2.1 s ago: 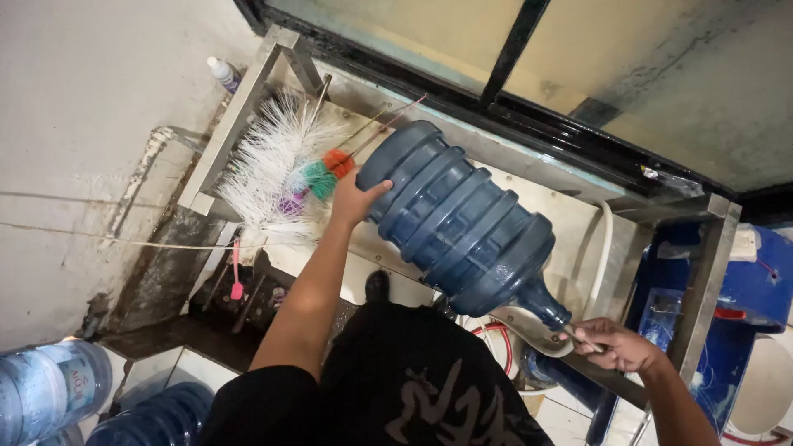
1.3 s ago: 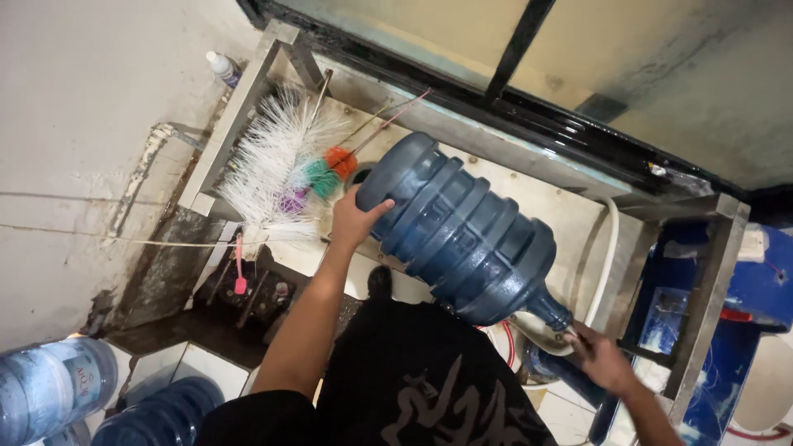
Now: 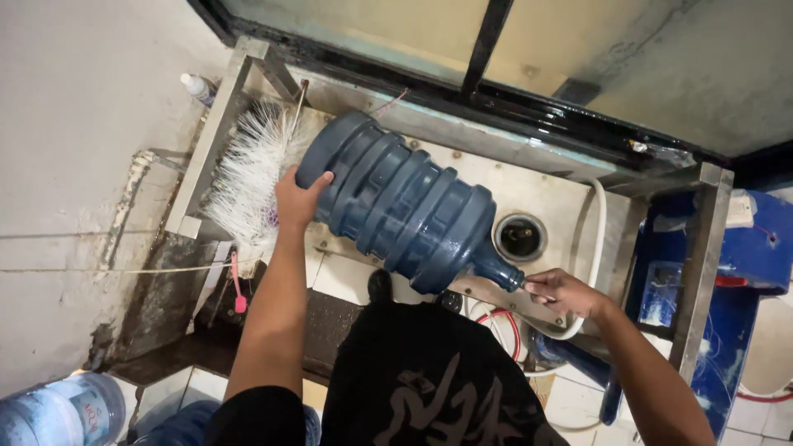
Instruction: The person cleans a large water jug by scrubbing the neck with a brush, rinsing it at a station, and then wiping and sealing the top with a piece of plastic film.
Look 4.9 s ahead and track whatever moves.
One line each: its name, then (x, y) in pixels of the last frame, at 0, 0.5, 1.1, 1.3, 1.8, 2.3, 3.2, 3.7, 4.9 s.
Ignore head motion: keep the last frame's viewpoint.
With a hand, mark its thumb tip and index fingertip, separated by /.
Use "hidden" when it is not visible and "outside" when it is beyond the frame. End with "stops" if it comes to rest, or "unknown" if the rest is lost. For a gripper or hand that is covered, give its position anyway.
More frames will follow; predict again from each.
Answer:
large blue water jug: (401, 206) (409, 199) (412, 209) (412, 205) (413, 209) (416, 201) (424, 204) (429, 219) (430, 223)
long brush with wooden handle: (530, 289) (545, 267) (551, 273) (552, 271) (554, 280) (558, 262) (565, 282) (561, 312) (567, 315)
left hand: (331, 175)/(314, 172) (335, 178)/(317, 179) (338, 183)/(319, 187) (334, 180)/(318, 184) (336, 178)/(319, 179) (334, 175)/(318, 181) (334, 199)/(331, 182) (346, 176)/(333, 183) (327, 168)/(326, 173)
right hand: (530, 288)/(520, 287) (541, 273)/(545, 256) (542, 279)/(540, 265) (551, 277)/(557, 260) (559, 281)/(550, 288) (557, 272)/(561, 249) (561, 290)/(562, 267) (552, 323)/(541, 307) (572, 318)/(555, 321)

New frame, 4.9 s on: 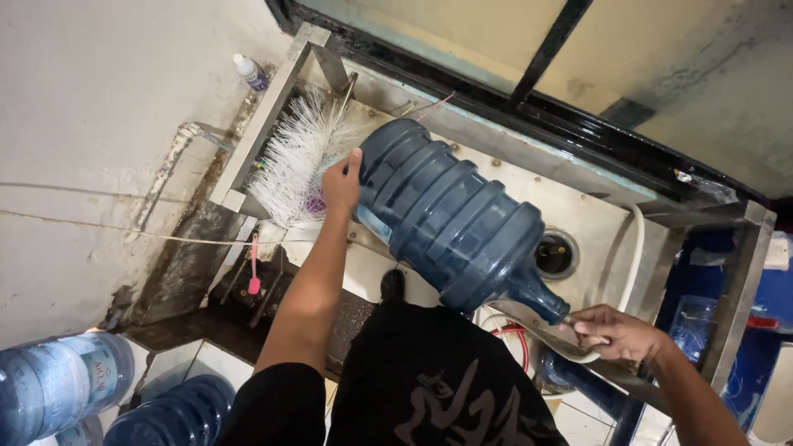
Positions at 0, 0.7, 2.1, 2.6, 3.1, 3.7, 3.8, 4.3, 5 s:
long brush with wooden handle: (576, 325) (590, 296) (579, 308) (587, 295) (577, 312) (579, 297) (581, 288) (579, 304) (587, 288)
left hand: (358, 151)/(354, 157) (359, 163)/(359, 168) (346, 168)/(347, 176) (357, 173)/(349, 173) (364, 162)/(350, 176) (349, 180)/(350, 178) (343, 178)/(347, 175) (338, 146)/(351, 147) (348, 166)/(352, 174)
right hand: (581, 327)/(562, 329) (586, 304)/(593, 288) (577, 325)/(565, 317) (576, 303)/(570, 286) (567, 321)/(560, 303) (566, 301)/(561, 290) (578, 300)/(578, 277) (570, 315)/(559, 307) (575, 288)/(575, 276)

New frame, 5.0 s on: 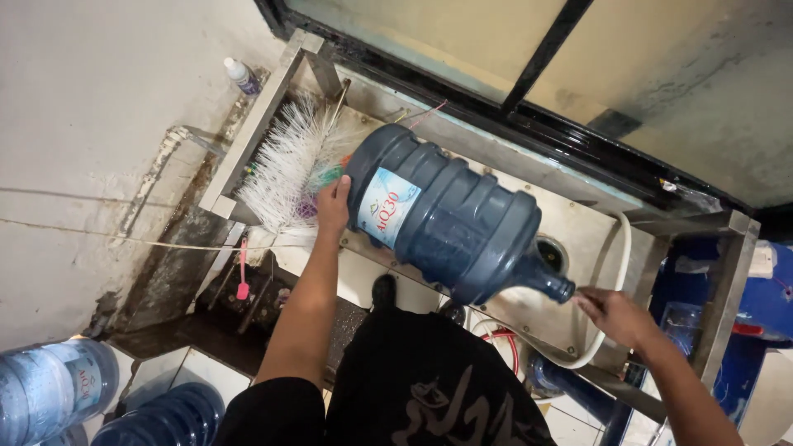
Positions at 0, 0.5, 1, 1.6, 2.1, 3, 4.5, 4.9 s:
long brush with wooden handle: (584, 299) (586, 315) (580, 322) (582, 320) (591, 305) (581, 325) (583, 301) (588, 306)
left hand: (346, 178)/(350, 185) (343, 184)/(345, 200) (323, 189)/(341, 185) (348, 179)/(353, 189) (349, 175)/(351, 192) (338, 170)/(346, 179) stops
right hand: (572, 299)/(572, 287) (574, 324)/(573, 312) (576, 321)/(571, 328) (572, 328)/(571, 318) (581, 312)/(577, 298) (585, 320)/(581, 339) (579, 308)/(587, 290) (583, 313)/(591, 297)

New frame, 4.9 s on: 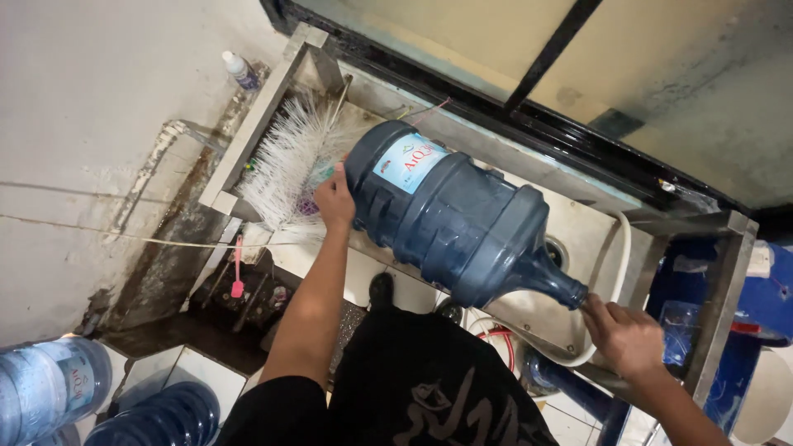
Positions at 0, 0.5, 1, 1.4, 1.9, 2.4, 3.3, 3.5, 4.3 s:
long brush with wooden handle: (589, 306) (586, 319) (592, 311) (587, 325) (582, 334) (581, 341) (576, 330) (585, 336) (584, 317)
left hand: (339, 166)/(345, 174) (338, 168)/(344, 191) (340, 171)/(346, 193) (337, 176)/(342, 198) (337, 174)/(343, 191) (351, 183)/(353, 190) (361, 153)/(355, 153) (355, 161)/(359, 163) (348, 160)/(350, 177)
right hand: (583, 313)/(591, 297) (577, 326)/(572, 330) (588, 324)/(596, 299) (582, 329)/(573, 336) (569, 341)/(566, 331) (579, 329)/(566, 347) (575, 327)/(563, 340) (587, 326)/(573, 341) (580, 324)/(574, 329)

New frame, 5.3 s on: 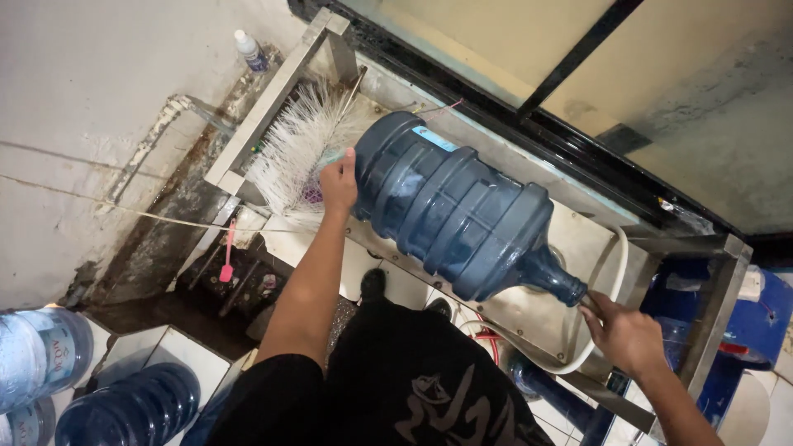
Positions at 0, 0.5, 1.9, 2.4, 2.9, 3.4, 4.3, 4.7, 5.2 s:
long brush with wooden handle: (591, 305) (588, 311) (584, 316) (590, 305) (587, 327) (590, 313) (588, 315) (576, 330) (582, 322)
left hand: (350, 151)/(350, 173) (348, 139)/(351, 158) (346, 148)/(352, 165) (347, 147)/(359, 145) (344, 148)/(347, 173) (344, 149)/(349, 173) (342, 145)/(349, 172) (340, 152)/(348, 172) (350, 157)/(356, 172)
right hand: (583, 313)/(592, 292) (579, 318)/(580, 305) (573, 324)/(567, 325) (582, 317)/(594, 296) (586, 340)/(577, 333) (588, 324)/(594, 308) (577, 322)/(590, 309) (565, 341)/(563, 343) (582, 326)/(571, 315)

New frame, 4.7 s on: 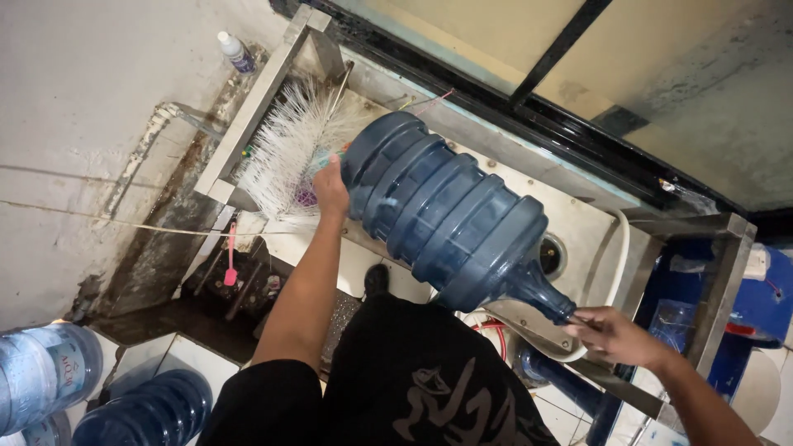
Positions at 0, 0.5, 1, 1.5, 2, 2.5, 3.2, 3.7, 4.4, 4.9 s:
long brush with wooden handle: (580, 321) (584, 311) (580, 309) (583, 305) (579, 313) (580, 330) (571, 313) (580, 317) (573, 326) (571, 333)
left hand: (332, 158)/(342, 177) (342, 162)/(350, 177) (339, 164)/(350, 168) (331, 163)/(338, 181) (343, 173)/(351, 185) (329, 181)/(341, 180) (338, 165)/(347, 174) (339, 159)/(343, 182) (352, 143)/(352, 153) (347, 162)/(352, 154)
right hand: (569, 332)/(567, 334) (585, 316)/(573, 305) (572, 315)/(575, 301) (577, 312)/(565, 307) (571, 319)/(571, 302) (583, 320)/(569, 337) (559, 317)/(565, 306) (571, 325)/(563, 325) (571, 332)/(565, 338) (564, 340)/(558, 343)

